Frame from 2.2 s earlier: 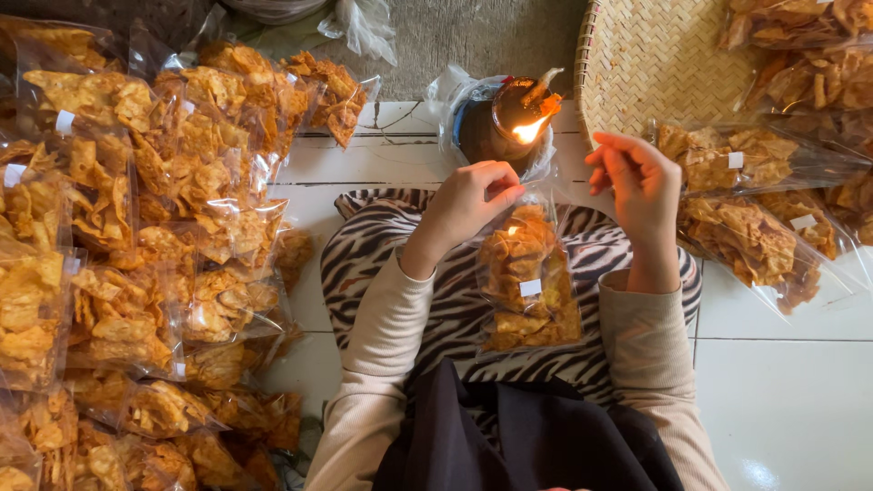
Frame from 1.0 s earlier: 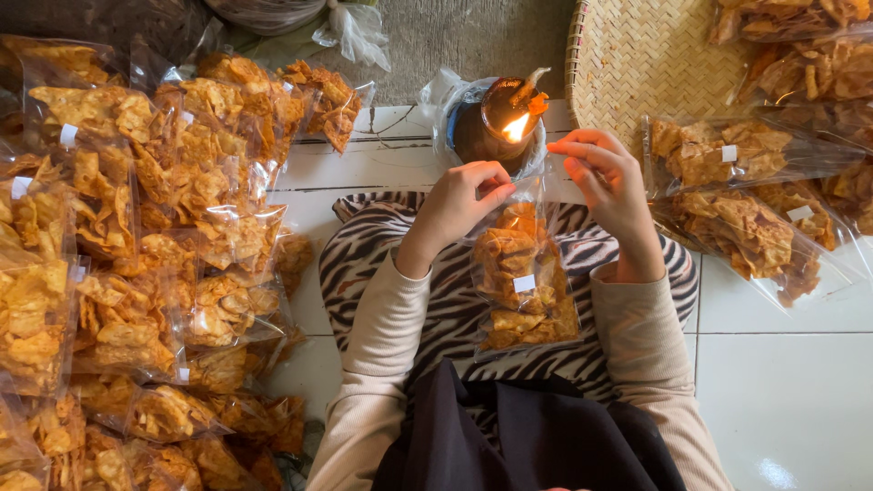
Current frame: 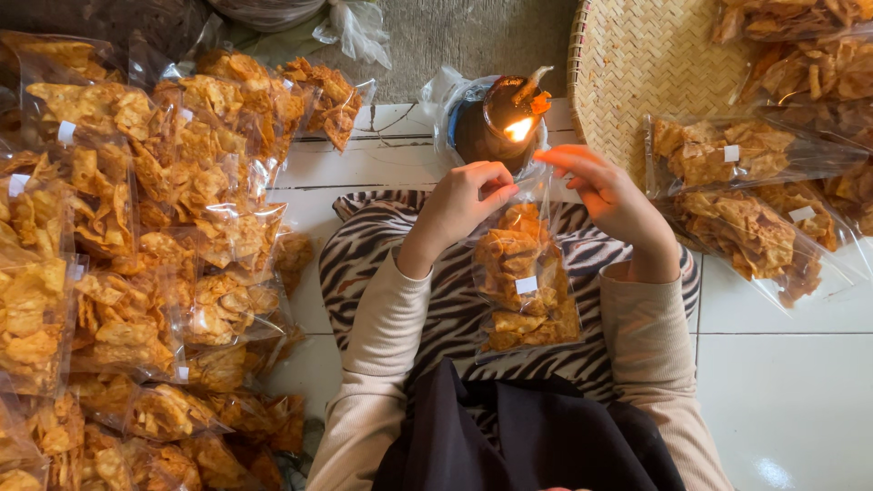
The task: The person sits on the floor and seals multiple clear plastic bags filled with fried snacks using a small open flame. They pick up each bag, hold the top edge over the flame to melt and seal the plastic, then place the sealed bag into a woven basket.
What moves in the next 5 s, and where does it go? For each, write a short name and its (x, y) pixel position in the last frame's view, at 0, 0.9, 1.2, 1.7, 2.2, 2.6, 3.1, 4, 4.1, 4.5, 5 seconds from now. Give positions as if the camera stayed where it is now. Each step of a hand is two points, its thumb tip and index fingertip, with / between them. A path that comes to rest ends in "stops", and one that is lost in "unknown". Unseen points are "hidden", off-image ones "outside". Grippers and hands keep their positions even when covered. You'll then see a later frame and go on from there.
clear bag of fried chips: (527, 277) (525, 279) (525, 279) (524, 278) (536, 247) (540, 242) (545, 237) (550, 244) (560, 253) (573, 263) (567, 269)
left hand: (515, 190)/(507, 187) (515, 192)/(505, 189) (515, 193)/(507, 188) (512, 193)/(502, 189) (475, 173)/(464, 175) (487, 160)/(480, 161) (496, 157)/(490, 161) (503, 162)/(495, 167) (514, 168)/(505, 171) (528, 182)/(517, 181) (526, 180)/(515, 181)
right hand: (583, 191)/(538, 169) (582, 182)/(550, 169) (574, 191)/(535, 173) (567, 173)/(547, 167) (575, 145)/(570, 152) (593, 136)/(586, 146) (601, 134)/(594, 143) (594, 134)/(589, 134) (586, 146)/(580, 135) (586, 171)/(556, 155) (607, 176)/(602, 166)

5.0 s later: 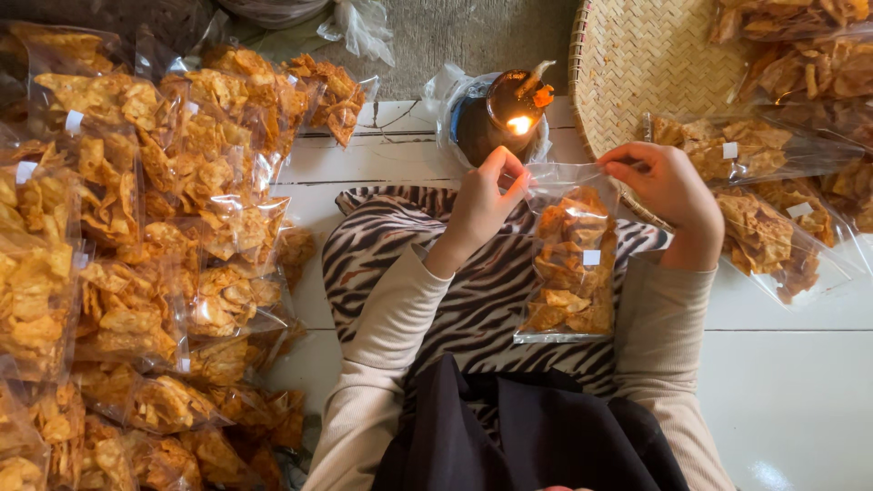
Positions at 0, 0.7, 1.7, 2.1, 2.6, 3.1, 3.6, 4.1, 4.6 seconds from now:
clear bag of fried chips: (570, 258) (600, 373) (6, 179) outside outside outside outside stops
clear bag of fried chips: (749, 232) (749, 232) (749, 232) (749, 232) (749, 232) (786, 215) (522, 291) (496, 267) (487, 291)
left hand: (530, 174)/(519, 175) (584, 390)/(569, 300) (78, 225)/outside (4, 355)/outside (464, 365)/(464, 359) (480, 370)/(484, 363) (544, 425)/(554, 350) (521, 349)/(509, 312) (505, 357)/(502, 356)
right hand: (609, 172)/(604, 163) (683, 260)/(689, 271) (648, 377)/(644, 363) (649, 352)/(655, 341) (833, 297)/(857, 300) outside (693, 462)/(661, 453) (568, 358)/(570, 340) (526, 380)/(512, 323)

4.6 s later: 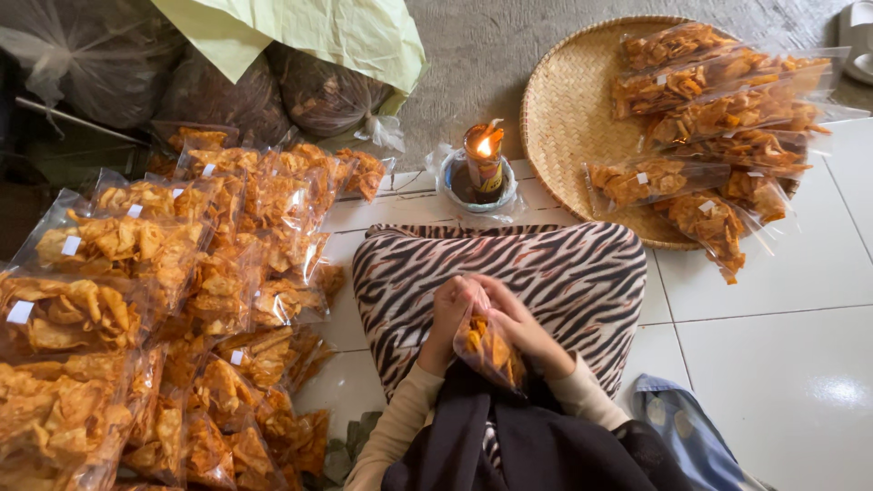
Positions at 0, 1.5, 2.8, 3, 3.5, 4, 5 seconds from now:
clear bag of fried chips: (490, 346) (500, 330) (489, 345) (490, 342) (494, 320) (493, 278) (484, 243)
left hand: (470, 292)/(471, 301) (467, 275)/(482, 288) (447, 298)/(455, 303) (456, 299)/(462, 303) (469, 275)/(466, 279) (467, 218)/(469, 223) (484, 182)/(480, 182)
right hand: (489, 312)/(477, 280) (540, 276)/(530, 287) (475, 308)/(475, 299) (474, 303)/(479, 302) (481, 275)/(481, 270) (486, 215)/(488, 216) (490, 170)/(491, 177)

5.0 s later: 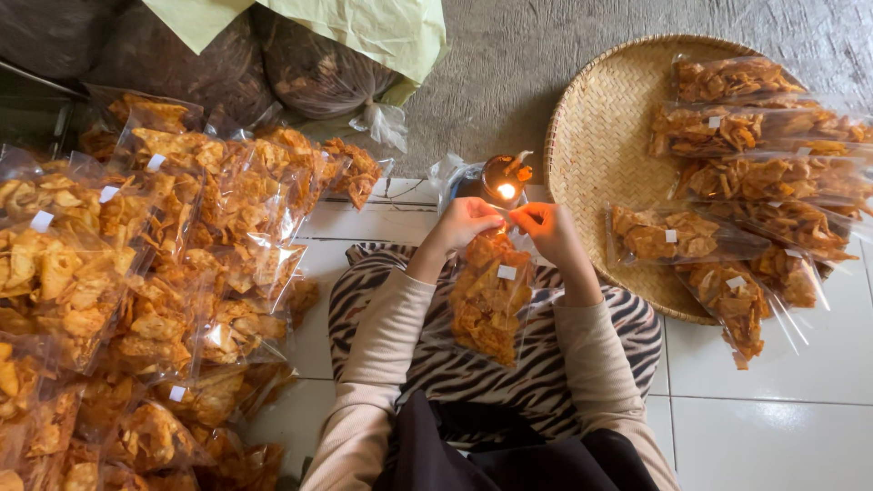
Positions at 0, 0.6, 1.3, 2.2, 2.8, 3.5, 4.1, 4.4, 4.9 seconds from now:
clear bag of fried chips: (490, 293) (489, 287) (491, 289) (498, 292) (501, 293) (505, 297) (506, 299) (506, 300) (504, 319)
left hand: (501, 218)/(497, 217) (489, 207)/(482, 209) (496, 205)/(481, 208) (501, 203)/(489, 206) (503, 205)/(490, 204) (507, 206)/(494, 209) (507, 206)/(495, 212) (506, 206)/(494, 214) (500, 228)/(491, 236)
right hand: (513, 215)/(512, 221) (515, 212)/(508, 217) (523, 217)/(520, 221) (535, 224)/(534, 229) (542, 227)/(539, 230) (548, 235)/(546, 239) (551, 239)/(549, 240) (548, 241)/(543, 239) (532, 268)/(508, 224)

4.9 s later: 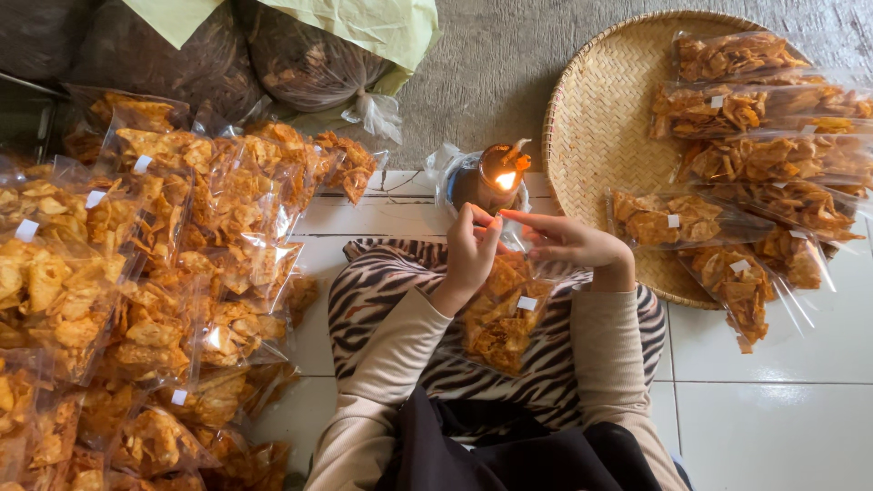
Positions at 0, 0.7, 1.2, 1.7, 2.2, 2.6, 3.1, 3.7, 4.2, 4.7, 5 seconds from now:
clear bag of fried chips: (505, 310) (504, 313) (497, 301) (491, 287) (493, 277) stops
left hand: (499, 217)/(490, 225) (500, 221)/(490, 226) (479, 210)/(474, 215) (488, 208)/(483, 209) (482, 197)/(475, 200) (479, 196)/(471, 200) (474, 198)/(469, 202) (469, 196)/(464, 201) (467, 198)/(458, 206) (460, 201)/(451, 212) (456, 206)/(452, 212)
right hand: (532, 258)/(507, 213) (520, 259)/(497, 204) (518, 231)/(514, 231) (516, 211)/(513, 216) (515, 198)/(514, 211) (512, 199)/(514, 209) (512, 198)/(521, 209) (513, 197)/(526, 206) (514, 197)/(521, 204) (513, 197)/(517, 205) (514, 197)/(514, 203)

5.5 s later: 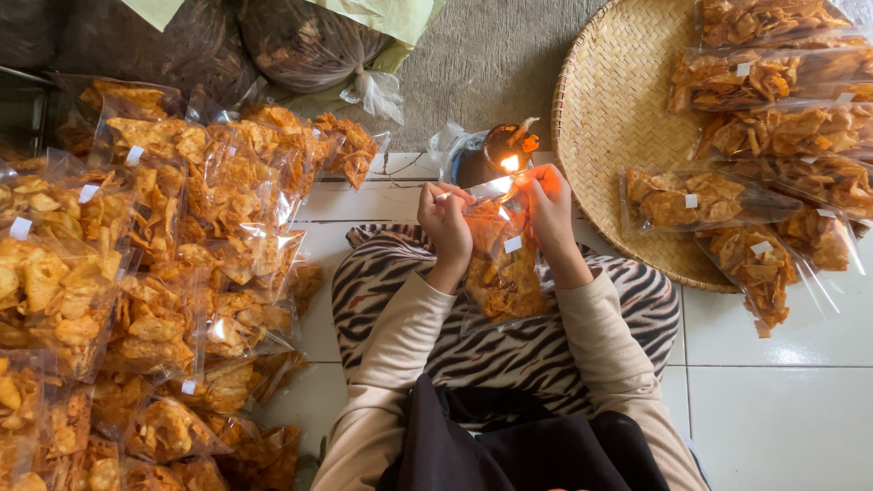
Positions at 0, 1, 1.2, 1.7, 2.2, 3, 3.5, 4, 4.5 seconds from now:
clear bag of fried chips: (506, 259) (510, 273) (510, 276) (509, 277) (508, 277) (510, 279) (509, 279) (514, 280) (505, 272)
left hand: (454, 196)/(452, 204) (484, 207)/(475, 210) (488, 208)/(479, 212) (487, 210)/(477, 215) (489, 209)/(480, 215) (493, 204)/(486, 216) (496, 205)/(486, 218) (495, 209)/(488, 222) (484, 197)/(482, 210)
right hand: (525, 180)/(528, 180) (563, 204)/(552, 189) (568, 208)/(551, 193) (538, 220)/(532, 191) (528, 229)/(522, 194) (547, 205)/(556, 172) (536, 207)/(536, 200) (572, 187)/(567, 189) (542, 203)/(538, 199)

